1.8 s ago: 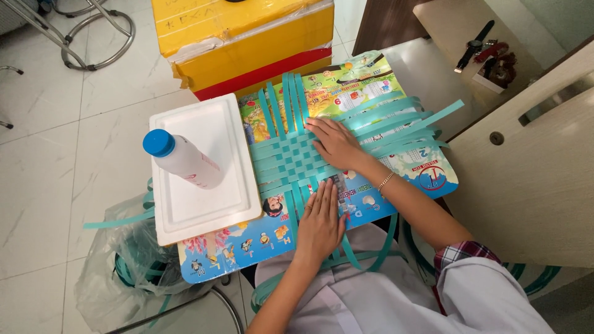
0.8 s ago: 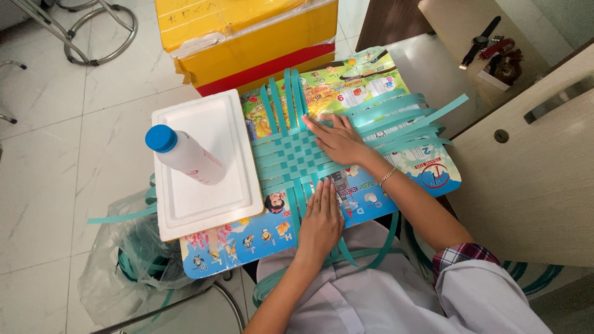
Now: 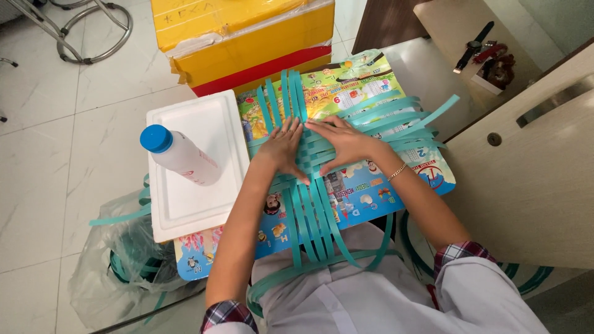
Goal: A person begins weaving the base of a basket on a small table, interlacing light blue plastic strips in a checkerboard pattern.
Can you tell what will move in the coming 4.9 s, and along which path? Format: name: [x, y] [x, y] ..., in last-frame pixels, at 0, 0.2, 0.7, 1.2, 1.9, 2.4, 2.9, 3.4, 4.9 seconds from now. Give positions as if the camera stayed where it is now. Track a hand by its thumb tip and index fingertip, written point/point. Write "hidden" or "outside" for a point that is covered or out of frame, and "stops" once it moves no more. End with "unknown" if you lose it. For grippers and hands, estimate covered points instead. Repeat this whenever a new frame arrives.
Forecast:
left hand: [311, 187]/[303, 125] [309, 187]/[302, 126] [313, 187]/[301, 121] [315, 187]/[303, 123] [318, 188]/[301, 128] [316, 184]/[299, 139] [299, 167]/[301, 152] [305, 173]/[304, 150] [309, 199]/[316, 194]
right hand: [317, 176]/[307, 127] [319, 190]/[304, 130] [316, 187]/[302, 126] [315, 188]/[303, 129] [315, 189]/[300, 135] [316, 189]/[300, 144] [317, 188]/[304, 144] stops

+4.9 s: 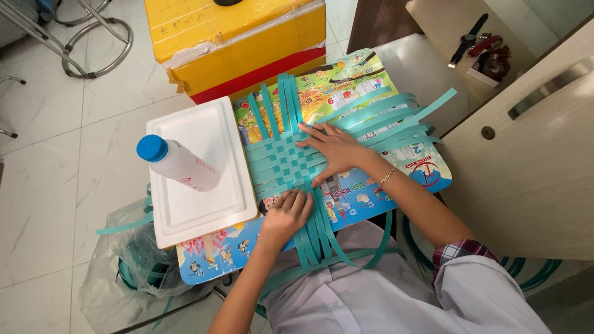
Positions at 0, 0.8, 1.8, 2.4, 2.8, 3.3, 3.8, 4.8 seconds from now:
left hand: [303, 200]/[310, 195] [310, 197]/[304, 202] [293, 183]/[281, 128] [298, 194]/[301, 127] [298, 190]/[301, 118] [301, 188]/[301, 123] [305, 190]/[307, 123] [292, 195]/[285, 132]
right hand: [311, 189]/[298, 146] [313, 188]/[280, 131] [311, 188]/[294, 125] [309, 189]/[299, 129] [309, 187]/[301, 134] [308, 187]/[299, 129] [304, 189]/[296, 129] [308, 189]/[294, 126]

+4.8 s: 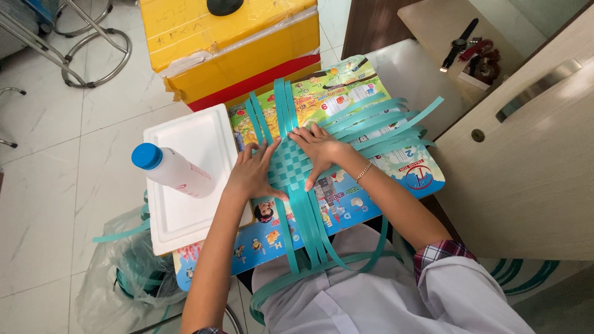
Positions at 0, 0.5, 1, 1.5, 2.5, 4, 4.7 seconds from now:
left hand: [287, 200]/[280, 138] [291, 201]/[292, 134] [293, 201]/[298, 133] [294, 200]/[298, 134] [288, 208]/[282, 200] [292, 202]/[296, 203] [285, 213]/[267, 202]
right hand: [303, 195]/[289, 133] [304, 193]/[292, 136] [301, 194]/[291, 134] [299, 196]/[291, 135] [307, 194]/[273, 146] [312, 194]/[270, 143] [310, 194]/[277, 154]

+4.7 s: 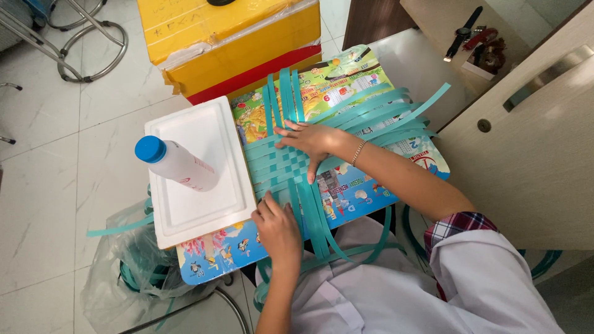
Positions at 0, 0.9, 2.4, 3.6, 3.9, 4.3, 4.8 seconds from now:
left hand: [286, 206]/[269, 194] [280, 196]/[282, 195] [294, 275]/[297, 272] [316, 308]/[324, 281] [304, 301]/[295, 257] [278, 232]/[273, 210] [294, 206]/[298, 190]
right hand: [312, 186]/[278, 146] [314, 178]/[265, 139] [315, 213]/[320, 211] [317, 248]/[301, 250] [336, 252]/[331, 242] [333, 192]/[323, 170] [432, 143]/[441, 132]

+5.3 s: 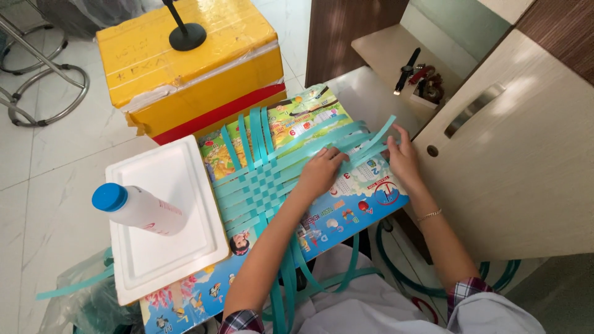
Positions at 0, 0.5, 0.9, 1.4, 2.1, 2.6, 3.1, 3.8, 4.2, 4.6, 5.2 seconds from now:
woven light blue plastic strips: [263, 188] [262, 185] [259, 181] [257, 169] [253, 170] [251, 175] [250, 178] [254, 172] stops
left hand: [338, 165]/[344, 161] [269, 186]/[270, 170] [289, 208]/[277, 185] [283, 197]/[270, 176] [302, 112]/[300, 114] [316, 109]/[317, 108] [322, 109]/[319, 108] [338, 122]/[336, 102] [339, 121]/[328, 102] [338, 120]/[329, 106] [332, 120]/[331, 110]
right hand: [389, 138]/[392, 126] [379, 155]/[403, 140] [296, 190]/[279, 180] [286, 152]/[279, 147] [357, 92]/[359, 101] [355, 91]/[356, 88] [361, 106]/[358, 107] [366, 96]/[360, 92] [350, 110]/[354, 109] [350, 110]/[352, 109] [360, 103]/[360, 104]

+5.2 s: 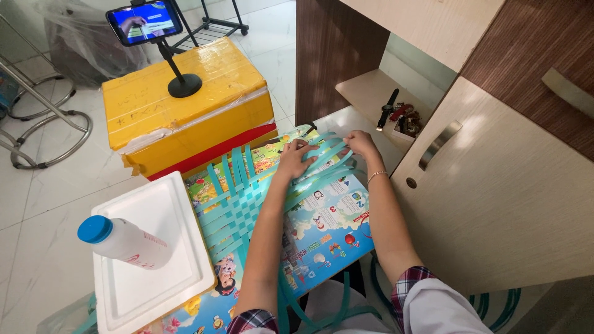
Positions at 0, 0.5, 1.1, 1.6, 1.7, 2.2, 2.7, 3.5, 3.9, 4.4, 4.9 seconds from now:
left hand: [317, 158]/[317, 150] [309, 149]/[314, 140] [342, 158]/[322, 141] [342, 164]/[322, 150] [343, 164]/[322, 150] [342, 163]/[329, 146] [338, 165]/[332, 150] [333, 163]/[322, 147] [332, 167]/[333, 156] [305, 150]/[318, 143] [218, 240]/[230, 220]
right hand: [343, 142]/[344, 142] [353, 127]/[352, 135] [369, 128]/[355, 138] [377, 119]/[345, 119] [377, 120]/[344, 120] [385, 115]/[350, 101] [379, 131]/[387, 147] [398, 131]/[381, 117] [368, 123]/[371, 116] [364, 129]/[367, 121] [362, 141]/[368, 142]

